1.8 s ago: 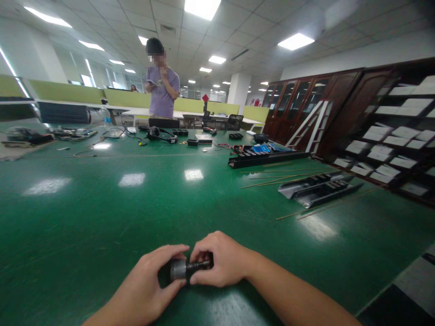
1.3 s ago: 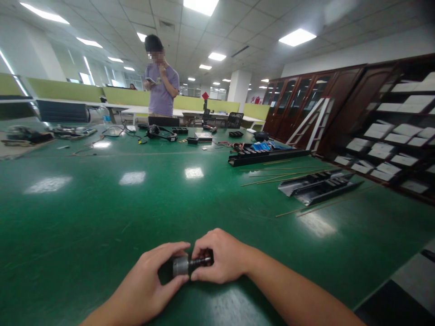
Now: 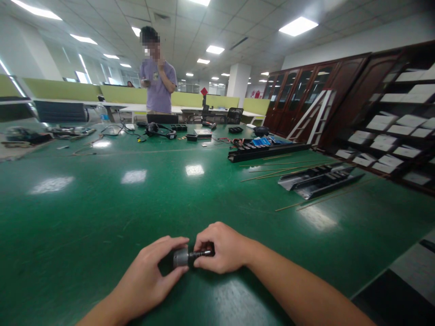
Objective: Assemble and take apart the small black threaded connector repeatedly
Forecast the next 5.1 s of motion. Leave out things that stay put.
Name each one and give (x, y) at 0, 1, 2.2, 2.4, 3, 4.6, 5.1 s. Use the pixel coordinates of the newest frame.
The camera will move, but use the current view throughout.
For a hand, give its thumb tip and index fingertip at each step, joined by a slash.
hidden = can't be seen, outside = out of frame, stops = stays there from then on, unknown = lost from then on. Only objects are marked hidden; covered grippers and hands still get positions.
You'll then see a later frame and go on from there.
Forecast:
left hand: (181, 265)/(188, 245) (181, 262)/(188, 250) (178, 259)/(184, 246) stops
right hand: (196, 268)/(196, 258) (198, 265)/(198, 256) (200, 259)/(201, 252) (199, 258)/(201, 252) (200, 256)/(202, 250) (201, 262)/(201, 253) (201, 266)/(200, 257)

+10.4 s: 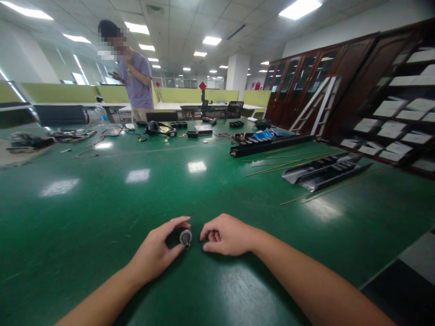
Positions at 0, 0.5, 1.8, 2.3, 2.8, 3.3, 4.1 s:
small black coil spring: (187, 241) (190, 241) (200, 236) (202, 237) stops
left hand: (183, 244)/(188, 221) (187, 246)/(190, 224) (187, 246)/(190, 232) (189, 246)/(192, 232) stops
right hand: (205, 253)/(202, 245) (203, 253)/(201, 244) (201, 249)/(197, 234) (200, 248)/(198, 238) (202, 244)/(200, 239) (203, 243)/(201, 239) (204, 244)/(206, 238)

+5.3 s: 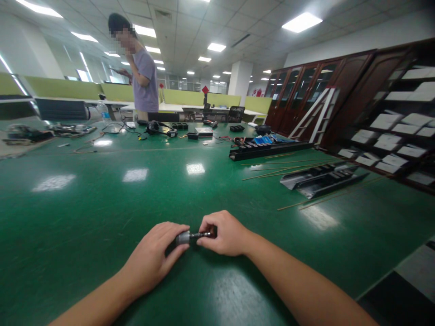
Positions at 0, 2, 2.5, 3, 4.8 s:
gray cylindrical connector with black shaft: (186, 237) (123, 209) hidden hidden hidden
small black coil spring: (200, 235) (205, 226) (204, 232) (203, 235) hidden
left hand: (184, 246)/(189, 230) (134, 210)/(130, 201) unknown
right hand: (200, 244)/(202, 238) (200, 233)/(204, 229) (198, 241)/(201, 234) (196, 246)/(201, 239) (200, 252)/(201, 238)

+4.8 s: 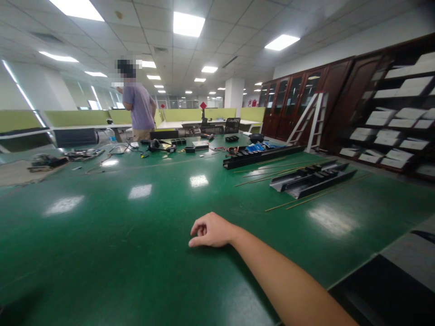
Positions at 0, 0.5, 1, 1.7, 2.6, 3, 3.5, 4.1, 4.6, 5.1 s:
gray cylindrical connector with black shaft: hidden hidden hidden (157, 231) (163, 239) (165, 237) (167, 237) (166, 238) stops
small black coil spring: hidden hidden hidden (163, 227) (172, 236) (174, 235) (176, 236) (176, 237) (176, 236) (179, 233)
right hand: (190, 248)/(192, 238) (189, 248)/(192, 238) (185, 238)/(194, 238) (180, 232)/(194, 232) (172, 247)/(174, 226) (172, 250)/(172, 232) (174, 245)/(172, 237) (176, 243)/(176, 239) (175, 245)/(178, 237) (177, 240)/(181, 236)

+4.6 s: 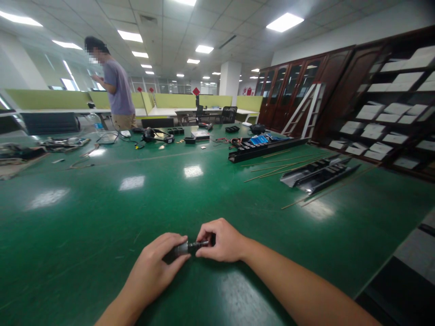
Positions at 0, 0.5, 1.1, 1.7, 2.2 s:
gray cylindrical connector with black shaft: (184, 248) (182, 246) (180, 244) (177, 242) (176, 241)
small black coil spring: (197, 245) (199, 242) (202, 240) (204, 238) (204, 237)
left hand: (185, 255)/(188, 241) (184, 253)/(185, 238) (182, 252)/(182, 236) (179, 249)/(179, 234) (179, 248)/(178, 234)
right hand: (198, 257)/(199, 247) (199, 251)/(201, 245) (200, 249)/(203, 243) stops

